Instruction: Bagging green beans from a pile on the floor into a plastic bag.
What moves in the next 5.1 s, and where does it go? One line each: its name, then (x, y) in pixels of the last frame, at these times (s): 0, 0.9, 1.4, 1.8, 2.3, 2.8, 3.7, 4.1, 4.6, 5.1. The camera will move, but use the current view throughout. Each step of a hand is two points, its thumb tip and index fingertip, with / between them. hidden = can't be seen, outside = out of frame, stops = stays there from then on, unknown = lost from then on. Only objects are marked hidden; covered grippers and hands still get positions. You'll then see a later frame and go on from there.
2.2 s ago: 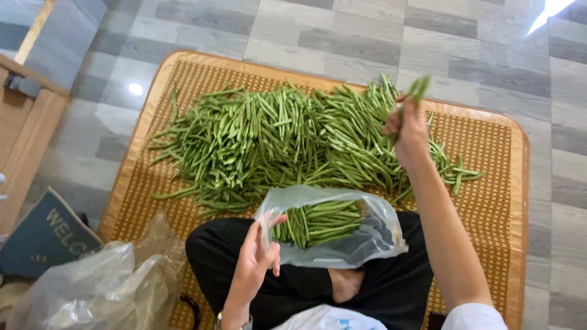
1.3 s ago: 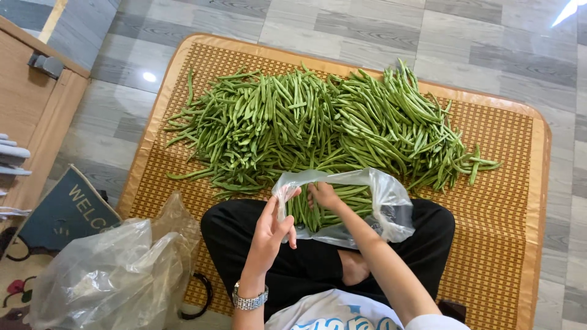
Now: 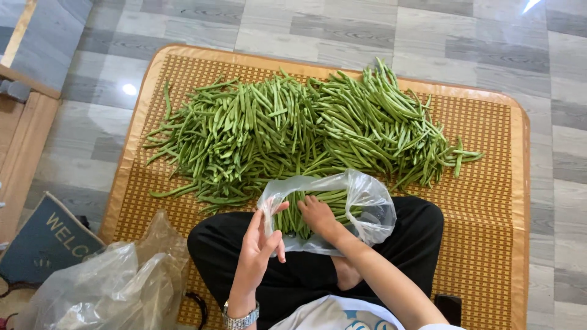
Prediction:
handful of green beans: hidden hidden hidden hidden (359, 119) (383, 111) (323, 203) (330, 201) hidden hidden
right hand: (305, 213)/(302, 206) (343, 138)/(353, 121) (341, 132)/(343, 125) (342, 141)/(341, 131) (355, 124)/(357, 124) (395, 97)/(380, 99) (318, 208)/(314, 196) (334, 206)/(328, 199) (344, 201)/(329, 191) (326, 250)/(322, 230)

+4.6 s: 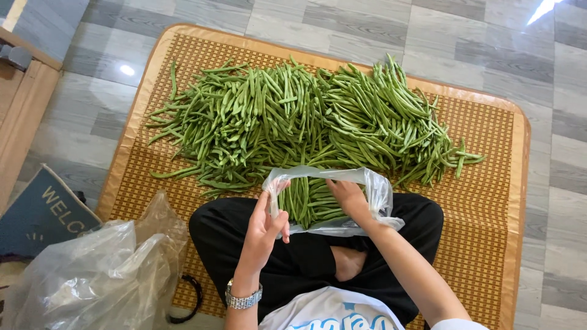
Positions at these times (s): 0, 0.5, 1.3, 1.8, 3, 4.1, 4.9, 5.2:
handful of green beans: hidden hidden hidden hidden hidden (387, 146) (393, 136) (431, 161)
right hand: (346, 194)/(331, 184) (329, 238)/(326, 219) (345, 147)/(350, 127) (360, 143)/(366, 139) (379, 149)/(379, 147) (389, 158)/(383, 149) (393, 140)/(393, 141) (422, 145)/(400, 167)

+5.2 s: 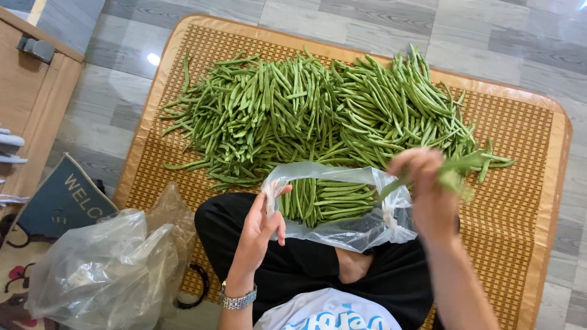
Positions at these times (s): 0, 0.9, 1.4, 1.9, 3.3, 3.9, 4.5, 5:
handful of green beans: (438, 172) (293, 192) hidden hidden hidden hidden hidden hidden
handful of green beans: hidden hidden hidden hidden (405, 125) (317, 200) (339, 199) hidden
right hand: (429, 154)/(404, 176) (278, 190)/(281, 186) (277, 209)/(280, 209) (372, 145)/(370, 134) (399, 132)/(402, 137) (318, 208)/(314, 206) (347, 201)/(342, 203) (350, 219)/(350, 223)

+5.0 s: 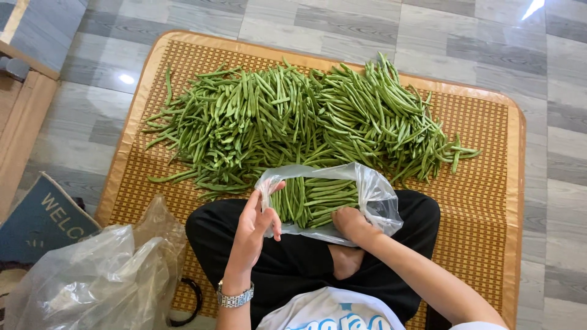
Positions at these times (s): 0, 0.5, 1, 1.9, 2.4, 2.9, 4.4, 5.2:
clear plastic bag of green beans: (328, 202) (326, 199) (309, 194) (290, 188) (304, 200) (327, 202) (312, 197) (288, 191)
handful of green beans: hidden hidden hidden (271, 105) (314, 88) (304, 208) hidden hidden
left hand: (270, 209)/(274, 184) (270, 207)/(277, 184) (268, 208)/(277, 186) (263, 207)/(274, 189) (262, 211)/(272, 183) (269, 209)/(269, 184) (269, 208)/(280, 181) (258, 211)/(277, 186)
right hand: (338, 218)/(339, 222) (312, 199)/(323, 195) (265, 127)/(265, 112) (276, 113)/(275, 107) (307, 68)/(304, 78) (304, 214)/(300, 206) (308, 165)/(319, 170) (278, 127)/(260, 116)

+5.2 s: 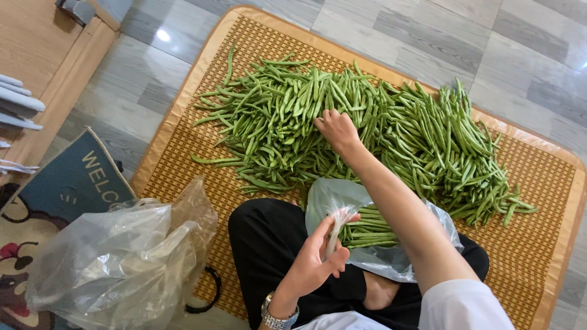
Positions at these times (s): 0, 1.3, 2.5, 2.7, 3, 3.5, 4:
clear plastic bag of green beans: (378, 229) (390, 246) (405, 249) (407, 249) (407, 248) stops
handful of green beans: (327, 112) (490, 155) (339, 211) (342, 214) (349, 214) hidden hidden
left hand: (348, 248)/(356, 215) (350, 247)/(350, 212) (359, 245)/(347, 207) (359, 245)/(350, 209) stops
right hand: (335, 134)/(320, 119) (492, 155)/(464, 156) (340, 201)/(343, 201) (345, 202)/(347, 207) (347, 212)/(354, 216) (343, 210)/(345, 208) (347, 209)/(351, 213)

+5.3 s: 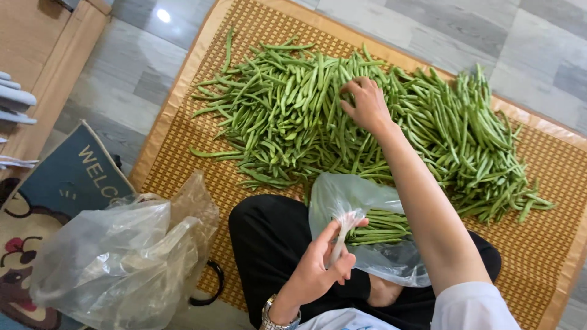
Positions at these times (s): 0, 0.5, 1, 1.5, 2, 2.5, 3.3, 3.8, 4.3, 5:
clear plastic bag of green beans: (371, 229) (374, 234) (404, 255) (403, 255) (405, 258) (409, 267) (390, 256) (385, 253) (378, 245) (386, 251)
handful of green beans: hidden (356, 96) (406, 175) (353, 221) (337, 206) hidden hidden hidden hidden hidden
handful of green beans: hidden hidden hidden hidden hidden hidden hidden hidden (333, 96) (342, 77)
left hand: (356, 249)/(364, 218) (352, 256)/(359, 224) (351, 257)/(354, 221) (335, 246)/(336, 213) (342, 253)/(336, 217) (352, 262)/(340, 219) (346, 258)/(344, 219) (348, 265)/(357, 230) stops
right hand: (343, 102)/(344, 90) (351, 98)/(349, 88) (406, 187)/(407, 189) (352, 224)/(352, 221) (335, 207)/(335, 196) (325, 215)/(324, 204) (370, 188)/(376, 185) (331, 127)/(327, 106) (331, 118)/(328, 98) (332, 107)/(331, 85)

